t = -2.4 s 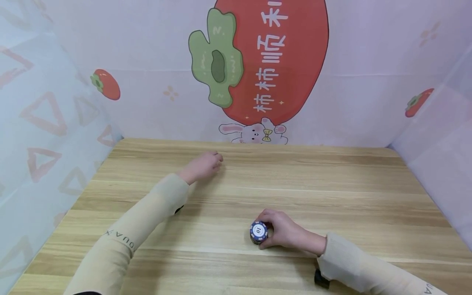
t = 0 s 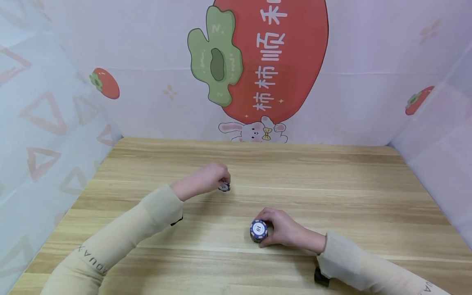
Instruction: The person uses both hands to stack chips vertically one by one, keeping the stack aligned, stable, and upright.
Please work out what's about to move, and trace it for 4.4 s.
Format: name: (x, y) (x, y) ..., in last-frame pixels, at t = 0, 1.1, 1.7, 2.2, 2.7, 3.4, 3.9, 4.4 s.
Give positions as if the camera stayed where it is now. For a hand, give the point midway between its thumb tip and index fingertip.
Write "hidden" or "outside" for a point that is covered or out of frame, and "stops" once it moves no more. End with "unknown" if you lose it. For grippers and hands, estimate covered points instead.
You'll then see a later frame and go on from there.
blue and white poker chip: (224, 187) (237, 213) (246, 218) (250, 220) (256, 225) (258, 227) stops
left hand: (221, 184) (237, 211) (245, 215) (248, 216) (252, 221) stops

